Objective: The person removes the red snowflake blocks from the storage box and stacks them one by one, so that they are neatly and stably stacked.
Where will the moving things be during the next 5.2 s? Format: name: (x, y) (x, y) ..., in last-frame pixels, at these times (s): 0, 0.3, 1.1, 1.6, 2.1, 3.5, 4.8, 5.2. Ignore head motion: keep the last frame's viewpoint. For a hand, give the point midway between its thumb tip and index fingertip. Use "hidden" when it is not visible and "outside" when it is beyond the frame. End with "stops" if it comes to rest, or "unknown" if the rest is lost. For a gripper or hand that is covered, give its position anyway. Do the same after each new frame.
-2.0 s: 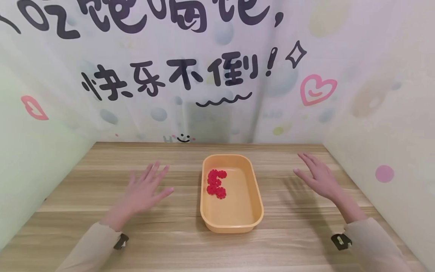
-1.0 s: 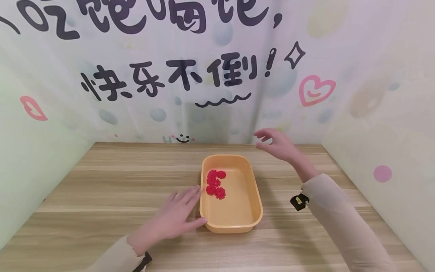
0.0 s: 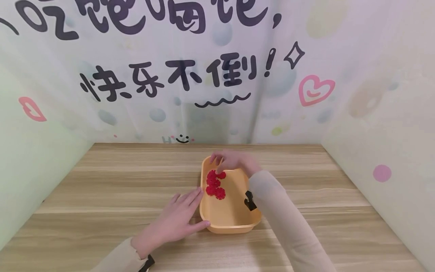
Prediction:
red snowflake block: (211, 177) (211, 177) (213, 177) (213, 177) (214, 177) (240, 161) (272, 187) (273, 192)
right hand: (213, 168) (212, 175) (212, 181) (211, 183) (212, 180) (239, 163) (271, 189) (271, 193)

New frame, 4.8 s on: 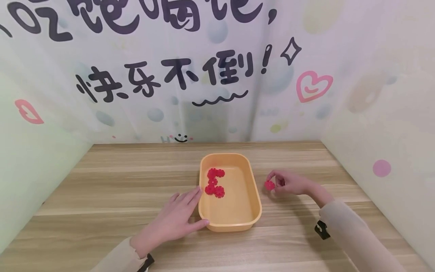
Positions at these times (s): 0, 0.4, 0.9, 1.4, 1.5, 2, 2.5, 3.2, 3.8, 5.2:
right hand: (269, 186) (270, 191) (270, 188) (257, 160) (254, 157) (234, 154) (219, 158) (213, 169) (212, 174) (210, 178)

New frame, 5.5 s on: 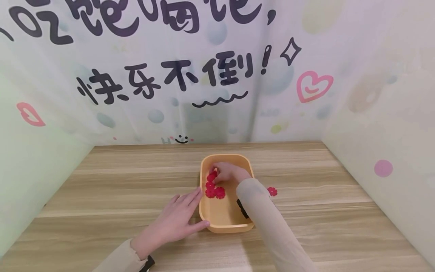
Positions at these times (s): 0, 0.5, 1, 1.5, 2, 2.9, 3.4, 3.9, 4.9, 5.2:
red snowflake block: (212, 176) (212, 170) (221, 154) (240, 153) (259, 163) (273, 187) stops
right hand: (211, 178) (212, 171) (221, 156) (240, 156) (260, 165) (272, 189) (272, 193) stops

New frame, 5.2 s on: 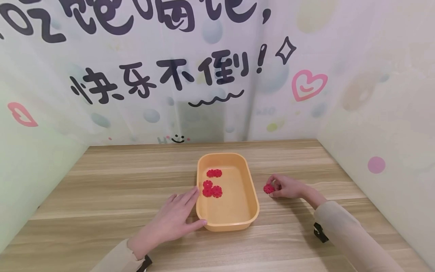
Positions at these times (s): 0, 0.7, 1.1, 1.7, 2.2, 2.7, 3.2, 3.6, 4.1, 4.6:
red snowflake block: (211, 174) (211, 174) (211, 174) (211, 174) (211, 174) (210, 173) (210, 173) (210, 167) (214, 155) (230, 153)
right hand: (268, 191) (264, 168) (237, 153) (213, 160) (211, 169) (208, 173) (208, 173) (208, 169) (213, 155) (228, 154)

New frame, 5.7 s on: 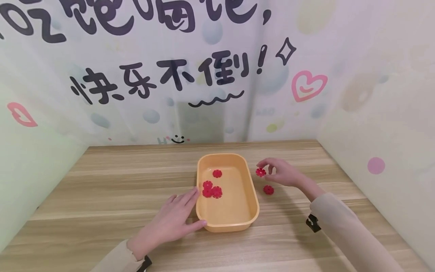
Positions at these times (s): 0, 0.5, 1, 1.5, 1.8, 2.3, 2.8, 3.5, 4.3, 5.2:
red snowflake block: (261, 172) (267, 181) (269, 186) stops
right hand: (259, 172) (265, 180) (268, 186) (266, 188) (266, 188) (266, 188) (266, 189) (267, 189) (239, 150) (211, 157)

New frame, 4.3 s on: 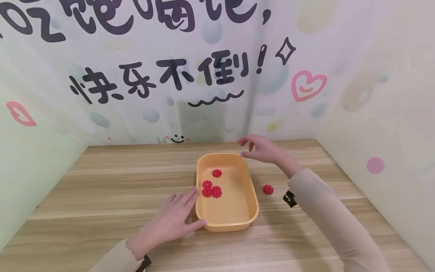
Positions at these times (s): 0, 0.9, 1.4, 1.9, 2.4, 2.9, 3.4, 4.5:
red snowflake block: (217, 173) (217, 173) (217, 173) (216, 173) (217, 171) (216, 170) (216, 161) (230, 155)
right hand: (238, 150) (211, 156) (214, 167) (214, 172) (214, 174) (214, 172) (213, 163) (228, 156)

